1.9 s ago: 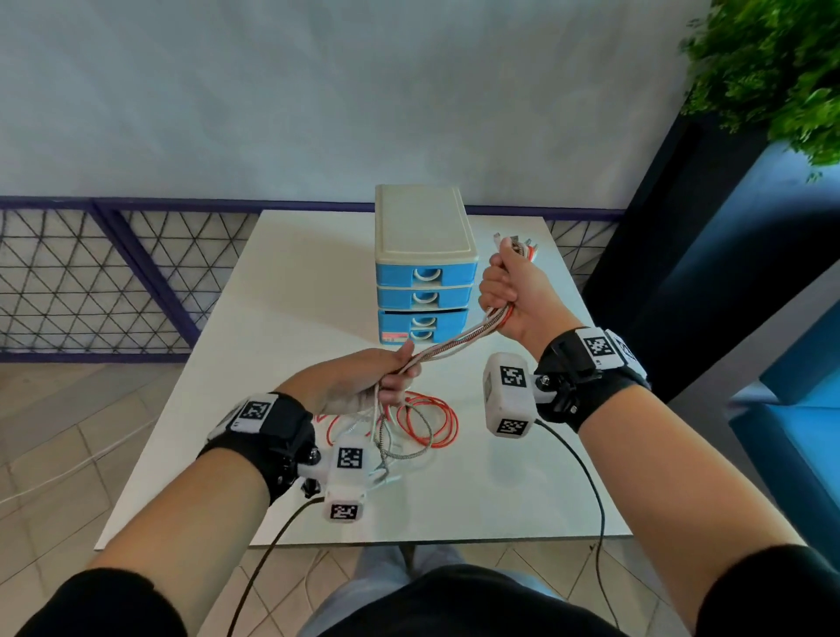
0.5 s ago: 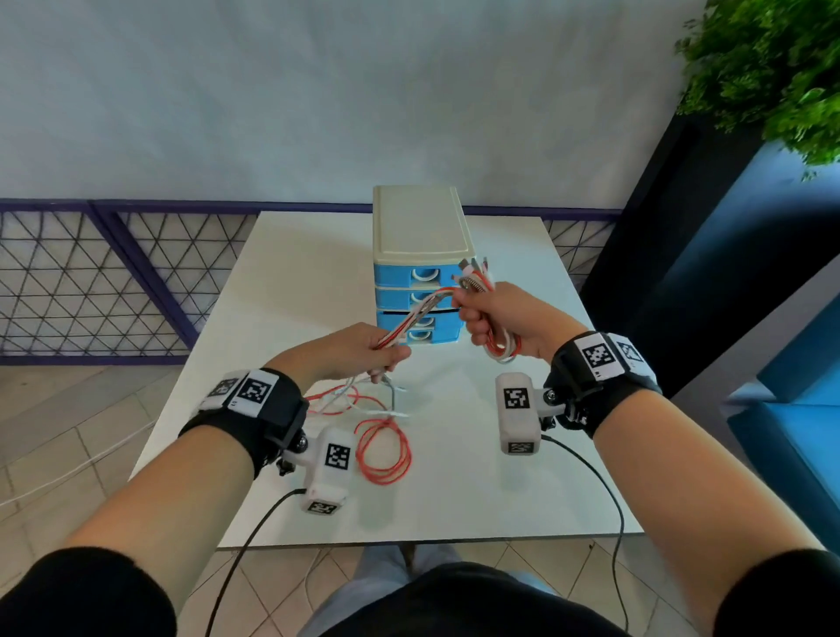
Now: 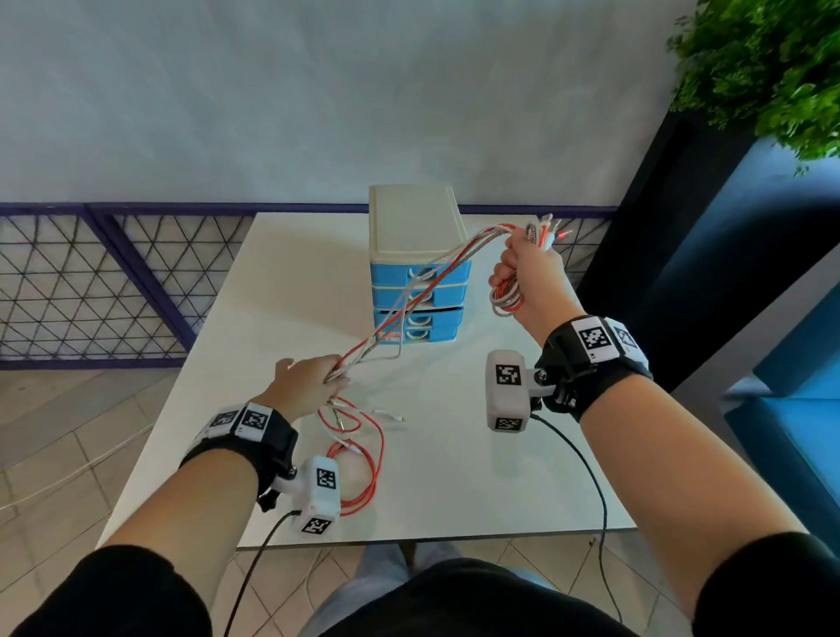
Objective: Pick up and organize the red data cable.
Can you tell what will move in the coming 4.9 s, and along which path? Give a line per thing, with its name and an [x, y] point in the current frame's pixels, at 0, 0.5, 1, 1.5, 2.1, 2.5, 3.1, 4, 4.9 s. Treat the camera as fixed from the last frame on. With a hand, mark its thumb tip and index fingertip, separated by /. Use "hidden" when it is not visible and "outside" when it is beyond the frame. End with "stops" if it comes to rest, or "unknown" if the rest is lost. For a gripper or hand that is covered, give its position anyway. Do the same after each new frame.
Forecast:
bundle of red, white and silver data cables: [479, 263] [441, 303] [462, 297] [455, 325] [453, 314] [455, 299] [487, 308] [487, 310] [453, 347]
left hand: [348, 379]/[339, 382] [391, 249]/[418, 303] [409, 297]/[407, 329] [448, 320]/[443, 302] [459, 318]/[446, 342] [464, 324]/[433, 321] [424, 349]/[425, 375] [409, 337]/[409, 368] [423, 329]/[420, 321]
right hand: [514, 233]/[507, 246] [419, 291]/[422, 309] [453, 276]/[453, 296] [424, 265]/[413, 307] [439, 285]/[440, 298] [460, 246]/[456, 275] [510, 231]/[510, 255] [495, 245]/[498, 270] [425, 356]/[421, 355]

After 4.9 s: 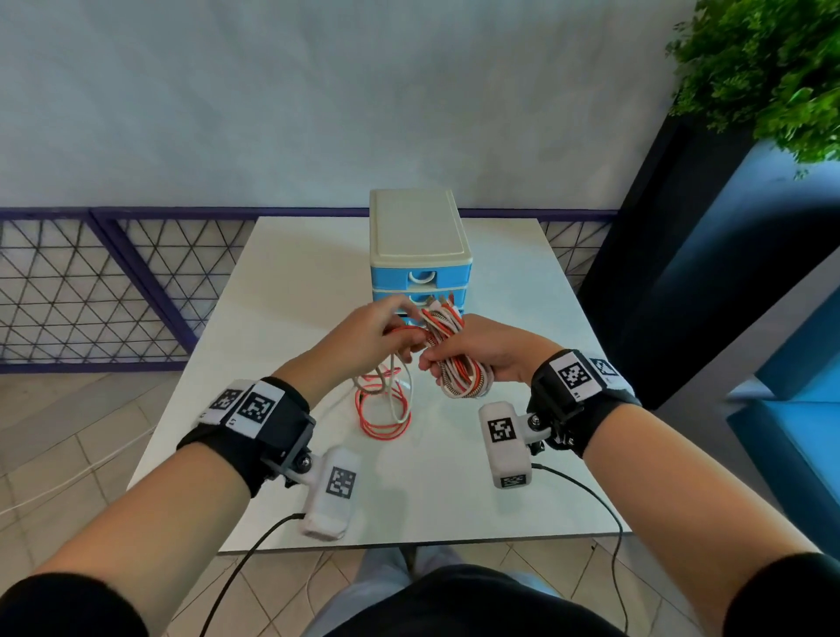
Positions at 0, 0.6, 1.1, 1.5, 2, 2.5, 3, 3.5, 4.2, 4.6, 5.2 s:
bundle of red, white and silver data cables: [453, 349] [470, 331] [485, 315] [489, 315] [489, 318] [457, 346] [475, 317] [447, 335] [460, 313] [468, 313] [505, 298]
left hand: [423, 332]/[420, 324] [401, 389]/[385, 401] [373, 362]/[385, 364] [362, 337]/[376, 341] [349, 315]/[359, 330] [388, 319]/[390, 306] [397, 317]/[401, 338] [448, 313]/[449, 294] [451, 355]/[438, 387] [448, 376]/[436, 403] [380, 337]/[397, 345]
right hand: [425, 359]/[421, 358] [446, 338]/[445, 330] [475, 313]/[469, 316] [484, 310]/[475, 314] [483, 315]/[479, 321] [435, 344]/[436, 353] [450, 307]/[455, 318] [413, 282]/[404, 325] [440, 277]/[438, 287] [453, 263]/[461, 282] [497, 264]/[496, 277]

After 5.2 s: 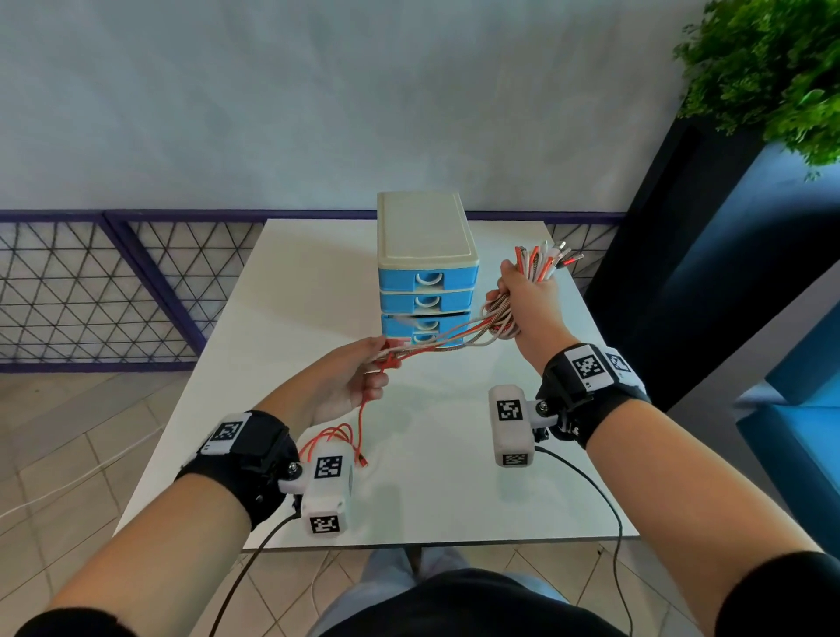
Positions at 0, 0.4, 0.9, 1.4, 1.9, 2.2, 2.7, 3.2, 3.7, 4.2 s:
bundle of red, white and silver data cables: [512, 299] [531, 296] [543, 291] [512, 289] [506, 291] [515, 299] [460, 335] [464, 343] [477, 334] [469, 325]
left hand: [388, 338]/[405, 346] [348, 381]/[352, 389] [353, 392]/[357, 400] [378, 348]/[391, 315] [462, 358]/[451, 375] [437, 358]/[447, 378] [437, 351]/[423, 314] [433, 352]/[415, 268] [437, 320]/[443, 328] [460, 329]/[451, 349]
right hand: [504, 265]/[504, 278] [527, 261]/[526, 271] [550, 255]/[551, 262] [502, 254]/[502, 266] [489, 254]/[494, 262] [490, 270]/[501, 277] [425, 310]/[419, 325] [425, 339]/[431, 345] [456, 296]/[450, 319] [447, 311]/[449, 313]

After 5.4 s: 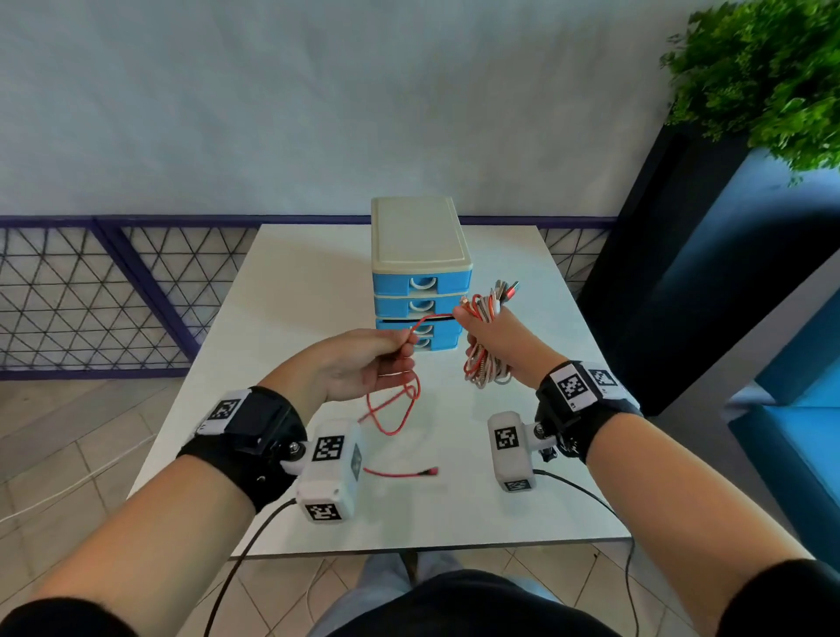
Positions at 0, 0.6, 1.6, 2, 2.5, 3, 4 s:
bundle of red, white and silver data cables: [486, 336] [480, 323] [455, 353] [477, 336] [511, 319] [526, 317] [457, 340]
left hand: [409, 333]/[418, 340] [447, 336]/[446, 359] [428, 346]/[424, 341] [409, 353]/[407, 356] [356, 350]/[359, 373] [345, 400]/[331, 392] [455, 334]/[454, 342]
right hand: [456, 307]/[464, 323] [464, 310]/[464, 312] [423, 353]/[418, 349] [459, 339]/[457, 330] [501, 310]/[505, 300] [515, 309]/[518, 300] [441, 285]/[412, 323]

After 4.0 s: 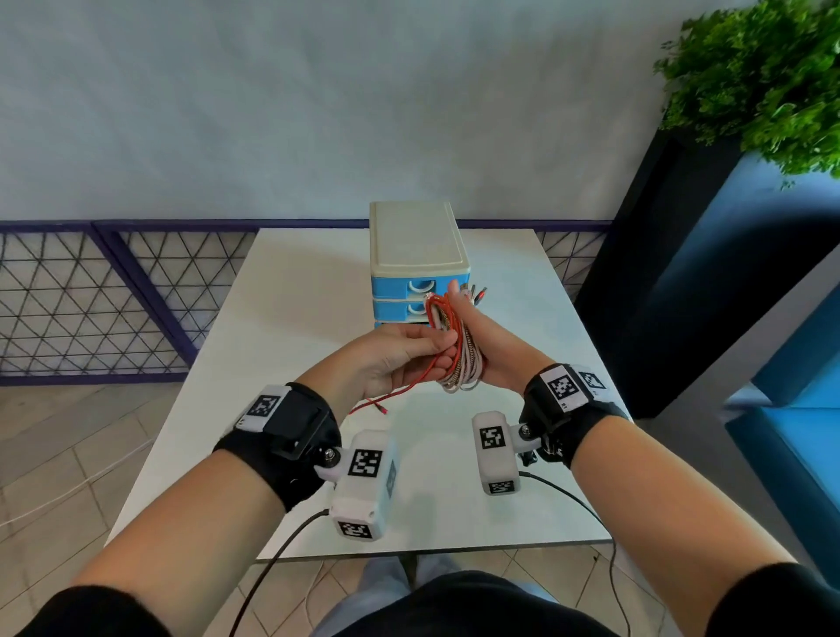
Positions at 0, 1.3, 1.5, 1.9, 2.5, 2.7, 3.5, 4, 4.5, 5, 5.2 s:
bundle of red, white and silver data cables: [455, 343] [458, 358] [485, 350] [465, 349] [479, 320] [503, 311] [450, 349] [457, 353] [453, 356] [458, 344] [460, 340]
left hand: [453, 337]/[453, 344] [425, 330]/[414, 345] [392, 326]/[389, 354] [443, 338]/[449, 349] [436, 346]/[429, 364] [409, 374]/[403, 394] [422, 323]/[426, 332] [409, 349]/[422, 312] [421, 394]/[415, 298] [416, 346]/[413, 353] [416, 339]/[415, 349]
right hand: [439, 288]/[411, 325] [428, 355]/[426, 350] [455, 342]/[461, 340] [444, 302]/[437, 334] [463, 307]/[464, 305] [486, 294]/[486, 294] [421, 322]/[418, 323] [439, 344]/[435, 344] [427, 359]/[431, 354] [428, 312]/[431, 330] [435, 307]/[436, 319]

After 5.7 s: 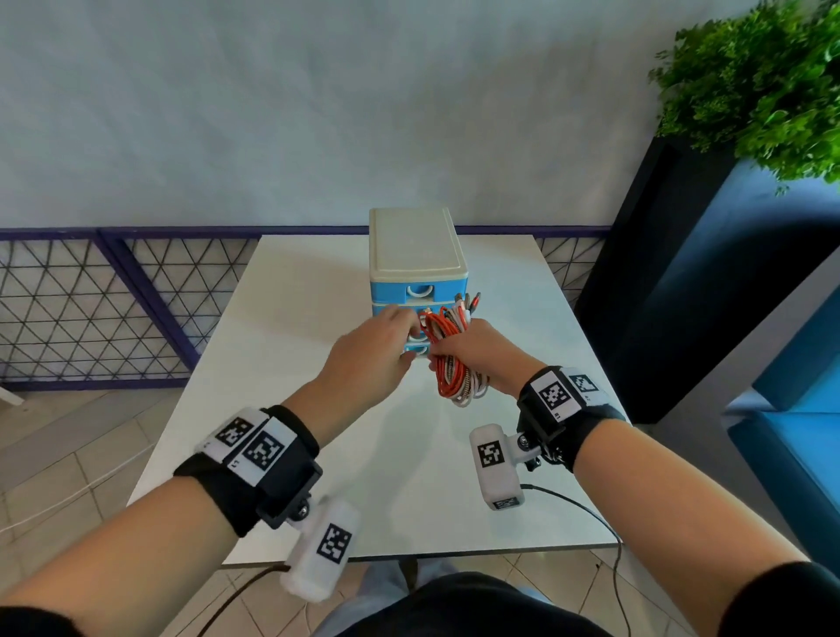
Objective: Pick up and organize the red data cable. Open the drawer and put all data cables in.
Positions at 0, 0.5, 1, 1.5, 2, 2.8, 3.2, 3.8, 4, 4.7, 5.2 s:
bundle of red, white and silver data cables: [453, 353] [453, 387] [417, 364] [419, 318] [416, 308] [426, 296] [409, 305] [411, 298] [413, 302] stops
blue plastic drawer: [419, 292] [419, 292] [419, 292] [419, 292] [421, 291] [417, 317] [411, 314] stops
left hand: [415, 350]/[420, 334] [425, 372]/[442, 340] [401, 382]/[413, 359] [397, 264]/[393, 282] [385, 282]/[394, 283] [380, 291]/[393, 268] [376, 284]/[405, 277] [391, 293]/[403, 282] [393, 304]/[403, 289] [406, 314]/[400, 286] [413, 355]/[399, 273]
right hand: [432, 349]/[432, 348] [413, 389]/[412, 390] [428, 371]/[426, 339] [433, 330]/[429, 308] [430, 326]/[426, 310] [450, 307]/[449, 286] [437, 309]/[431, 292] [418, 315]/[436, 302] [401, 328]/[441, 289] [418, 317]/[432, 294] [424, 328]/[425, 298]

